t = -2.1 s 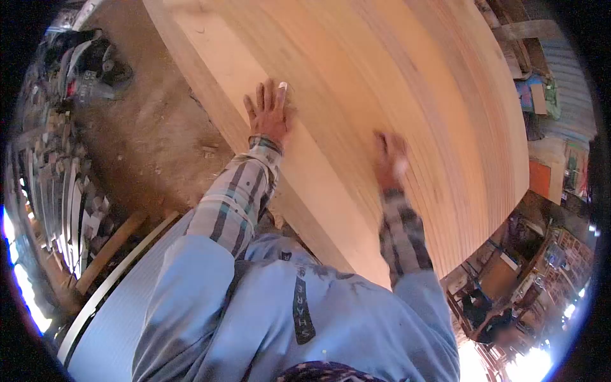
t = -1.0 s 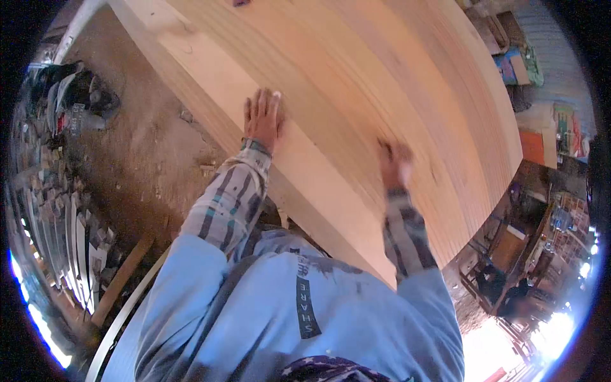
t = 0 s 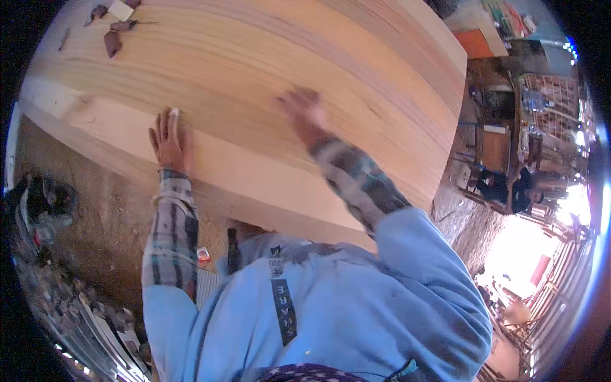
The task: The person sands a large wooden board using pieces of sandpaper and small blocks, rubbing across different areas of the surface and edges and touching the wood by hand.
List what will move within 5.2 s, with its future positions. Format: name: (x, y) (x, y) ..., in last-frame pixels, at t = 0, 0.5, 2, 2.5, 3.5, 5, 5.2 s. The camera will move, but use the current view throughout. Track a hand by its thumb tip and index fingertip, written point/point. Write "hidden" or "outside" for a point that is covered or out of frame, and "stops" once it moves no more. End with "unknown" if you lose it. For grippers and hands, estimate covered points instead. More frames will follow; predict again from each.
folded dark red sandpaper piece: (293, 98) (288, 103) (223, 76) (213, 75) (143, 42) (293, 97) (229, 67)
left hand: (187, 128)/(174, 110) (173, 93)/(153, 86) (173, 95)/(155, 88) (172, 98)/(153, 91) (174, 93)/(156, 86) (181, 99)/(160, 88) (175, 98)/(156, 87)
right hand: (291, 109)/(287, 101) (290, 115)/(285, 102) (218, 78)/(217, 74) (206, 80)/(209, 75) (140, 45)/(145, 41) (295, 105)/(290, 97) (237, 76)/(234, 70)

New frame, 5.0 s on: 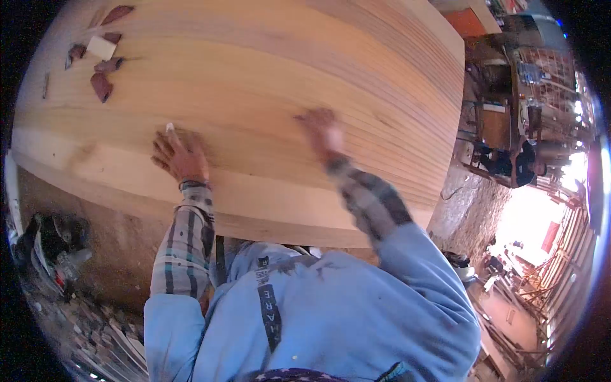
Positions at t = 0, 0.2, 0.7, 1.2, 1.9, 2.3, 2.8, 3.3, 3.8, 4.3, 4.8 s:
folded dark red sandpaper piece: (307, 117) (239, 97) (434, 182) (388, 143) (410, 157) (441, 172) (426, 169) (402, 157) (394, 153) (435, 172) (444, 175)
left hand: (194, 134)/(168, 126) (187, 134)/(163, 125) (378, 195)/(381, 185) (386, 148)/(388, 145) (405, 162)/(414, 161) (435, 172)/(440, 173) (423, 171)/(428, 171) (401, 159)/(409, 159) (391, 157)/(399, 154) (430, 172)/(437, 174) (439, 174)/(443, 177)
right hand: (310, 126)/(304, 118) (249, 105)/(244, 98) (434, 184)/(433, 179) (440, 202)/(439, 196) (438, 195)/(435, 192) stops

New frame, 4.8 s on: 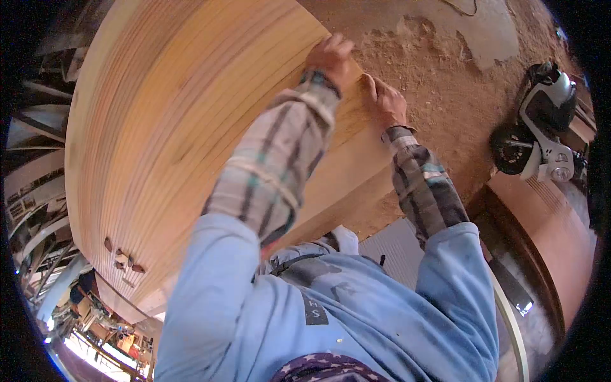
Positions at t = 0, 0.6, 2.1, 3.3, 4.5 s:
folded dark red sandpaper piece: (342, 46) (309, 71) (209, 153) (287, 75) (243, 115)
left hand: (330, 59)/(345, 51) (300, 78)/(299, 74) (214, 154)/(214, 149) (289, 80)/(292, 69) (237, 132)/(239, 119)

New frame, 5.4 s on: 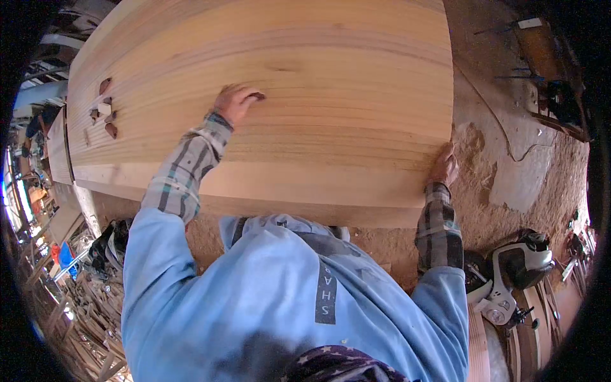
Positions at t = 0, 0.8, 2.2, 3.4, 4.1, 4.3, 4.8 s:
folded dark red sandpaper piece: (256, 96) (399, 104) (261, 99) (265, 111) (299, 108) (407, 118) (259, 107)
left hand: (266, 98)/(271, 95) (392, 106)/(401, 103) (270, 105)/(278, 100) (270, 116)/(280, 110) (303, 111)/(315, 108) (399, 123)/(411, 120) (271, 109)/(275, 104)

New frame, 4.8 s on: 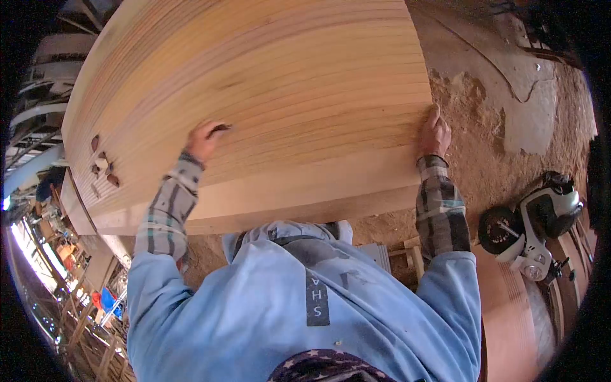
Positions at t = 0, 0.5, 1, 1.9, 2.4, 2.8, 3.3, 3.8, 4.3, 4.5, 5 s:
folded dark red sandpaper piece: (220, 129) (290, 104) (409, 84) (358, 89) (422, 81) (220, 141) (329, 109) (362, 101) (301, 112) (430, 92) (268, 123)
left hand: (231, 128)/(234, 121) (291, 106)/(296, 101) (402, 85)/(403, 81) (362, 94)/(365, 86) (412, 87)/(415, 83) (232, 141)/(235, 135) (324, 115)/(331, 107) (354, 107)/(355, 100) (303, 115)/(306, 109) (425, 97)/(424, 90) (280, 122)/(283, 118)

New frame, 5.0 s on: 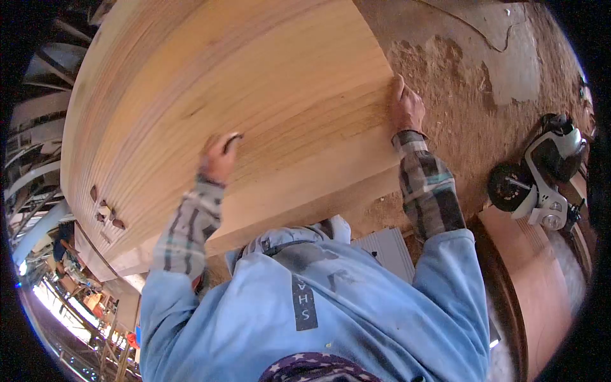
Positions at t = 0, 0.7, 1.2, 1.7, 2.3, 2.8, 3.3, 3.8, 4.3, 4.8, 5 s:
folded dark red sandpaper piece: (231, 141) (301, 100) (287, 110) (389, 66) (283, 111) (200, 174) (248, 144) (378, 83) (284, 125) (272, 122) (290, 116)
left hand: (242, 137)/(244, 132) (311, 97)/(311, 93) (297, 109)/(298, 103) (384, 72)/(382, 64) (273, 124)/(277, 113) (205, 172)/(205, 170) (252, 149)/(257, 140) (364, 88)/(372, 80) (286, 128)/(288, 122) (283, 121)/(284, 117) (292, 117)/(290, 113)

